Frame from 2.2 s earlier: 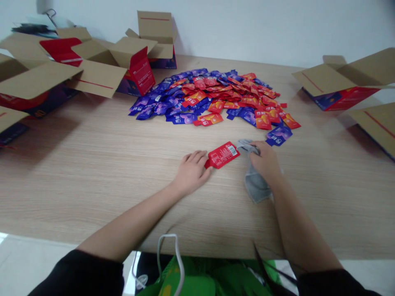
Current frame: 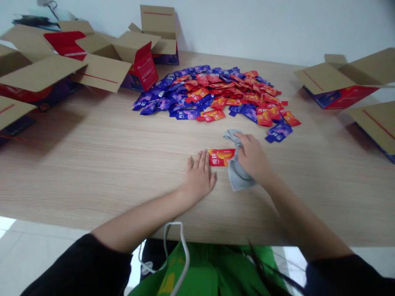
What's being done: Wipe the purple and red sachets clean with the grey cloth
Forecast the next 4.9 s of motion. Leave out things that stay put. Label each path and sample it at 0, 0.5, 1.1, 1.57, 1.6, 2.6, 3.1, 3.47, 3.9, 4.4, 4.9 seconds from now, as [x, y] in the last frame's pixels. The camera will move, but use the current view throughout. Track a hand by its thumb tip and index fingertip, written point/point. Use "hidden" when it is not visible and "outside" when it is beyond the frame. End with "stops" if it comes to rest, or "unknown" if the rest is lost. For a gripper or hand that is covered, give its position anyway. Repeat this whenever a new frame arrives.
grey cloth: [238, 165] [230, 167] [240, 172] [240, 182] [241, 182] [239, 177] [265, 179] [245, 180] [266, 181] [249, 182] [252, 176]
right hand: [240, 150]/[231, 136] [221, 158]/[214, 145] [226, 153]/[228, 138] [218, 163]/[214, 154] [220, 163]/[216, 153] [218, 166]/[208, 156] [249, 157]/[240, 158] [226, 166]/[217, 158] [245, 161]/[237, 159] [227, 170]/[220, 160] [241, 155]/[237, 144]

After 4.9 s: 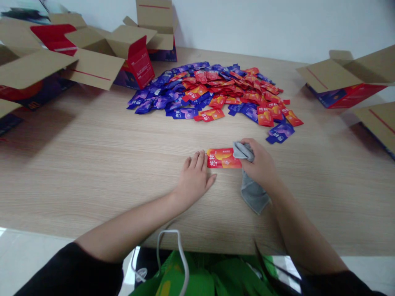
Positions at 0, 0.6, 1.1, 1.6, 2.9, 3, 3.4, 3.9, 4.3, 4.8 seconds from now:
red sachet: [223, 158] [223, 160] [224, 160] [225, 160] [225, 160] [225, 159] [217, 166] [225, 165] stops
grey cloth: [252, 180] [258, 177] [240, 183] [254, 186] [255, 180] [255, 177] [242, 182] [267, 187] [242, 188] [262, 188]
right hand: [241, 158]/[237, 145] [251, 148]/[250, 142] [213, 166]/[209, 155] [241, 158]/[235, 151] [248, 151]/[242, 146] [249, 148]/[244, 142] [217, 165]/[208, 157] [247, 160]/[241, 160] [220, 168]/[211, 160] [245, 160]/[238, 158]

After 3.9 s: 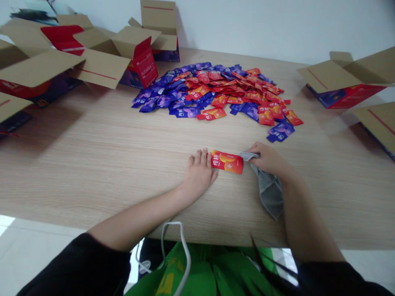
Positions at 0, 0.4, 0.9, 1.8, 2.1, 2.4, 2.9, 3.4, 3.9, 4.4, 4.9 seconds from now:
red sachet: [226, 162] [227, 162] [227, 162] [225, 158] [225, 158] [216, 163] [225, 163] [220, 165] [227, 161] [223, 161] [227, 161]
grey cloth: [267, 183] [243, 184] [263, 185] [251, 179] [241, 172] [239, 181] [263, 184] [244, 182] [265, 184] [249, 183] [257, 182]
right hand: [248, 158]/[242, 158] [222, 165]/[213, 157] [246, 158]/[239, 156] [244, 153]/[238, 147] [240, 147]/[235, 136] [219, 162]/[211, 155] [248, 158]/[238, 159] [223, 163]/[212, 157] [250, 156]/[239, 153] [227, 163]/[217, 156] [243, 156]/[233, 152]

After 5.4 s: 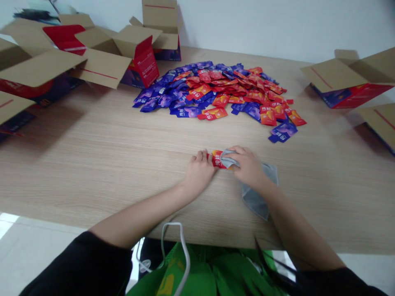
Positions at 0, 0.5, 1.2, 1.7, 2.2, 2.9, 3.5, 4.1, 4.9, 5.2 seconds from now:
grey cloth: [255, 183] [258, 183] [256, 185] [259, 191] [254, 186] [247, 185] [241, 178] [265, 191] [268, 194] [243, 185]
left hand: [216, 167]/[209, 156] [217, 168]/[209, 157] [215, 165]/[209, 156] [208, 165]/[209, 158] [209, 167]/[209, 156] [215, 171]/[210, 156] [215, 168]/[209, 156] stops
right hand: [233, 164]/[222, 158] [244, 155]/[234, 150] [245, 155]/[238, 152] [238, 162]/[229, 161] [239, 157]/[232, 154] [229, 164]/[220, 154] [232, 155]/[223, 147] [247, 161]/[238, 160] [250, 167]/[241, 163] [230, 162]/[219, 155]

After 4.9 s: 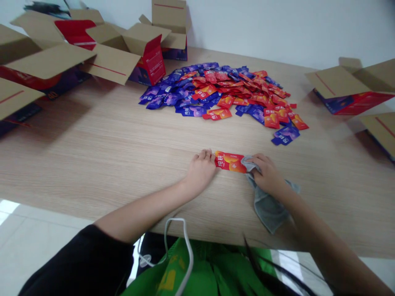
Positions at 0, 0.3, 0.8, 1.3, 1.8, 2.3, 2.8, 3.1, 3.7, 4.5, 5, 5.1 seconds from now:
grey cloth: [269, 195] [246, 185] [266, 194] [249, 191] [268, 195] [254, 192] [277, 194] [243, 180] [273, 182] [258, 186] [260, 182] [254, 174]
right hand: [253, 167]/[244, 163] [233, 162]/[223, 155] [254, 166]/[246, 160] [231, 168]/[221, 161] [254, 165]/[245, 161] [239, 170]/[228, 162] [252, 162]/[244, 160] [224, 160]/[215, 150] [255, 155]/[245, 151] [237, 167]/[233, 154] [250, 158]/[240, 147] [249, 154]/[238, 141]

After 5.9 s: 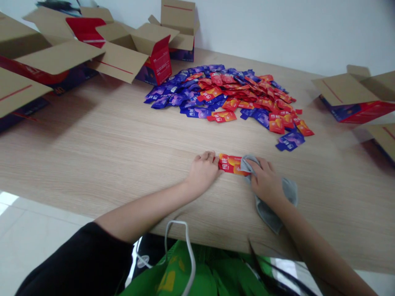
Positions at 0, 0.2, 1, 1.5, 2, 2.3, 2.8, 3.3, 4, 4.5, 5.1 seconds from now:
red sachet: [234, 164] [234, 164] [235, 163] [231, 173] [232, 173] [228, 171] [226, 160] [225, 159] [229, 158] stops
grey cloth: [272, 194] [264, 192] [270, 195] [269, 198] [258, 185] [245, 192] [252, 186] [242, 174] [245, 179] [260, 186] [253, 185]
left hand: [222, 171]/[217, 161] [222, 171]/[216, 160] [223, 167]/[218, 159] [222, 160]/[221, 155] [217, 178]/[217, 164] [216, 178]/[215, 169] [221, 179]/[218, 162] stops
right hand: [253, 172]/[245, 160] [255, 166]/[244, 155] [253, 168]/[245, 158] [253, 169]/[245, 163] [255, 161]/[251, 152] [220, 173]/[216, 161] [234, 166]/[228, 154] [234, 156]/[231, 142] [239, 157]/[232, 143] [250, 163]/[246, 149] [237, 164]/[234, 151]

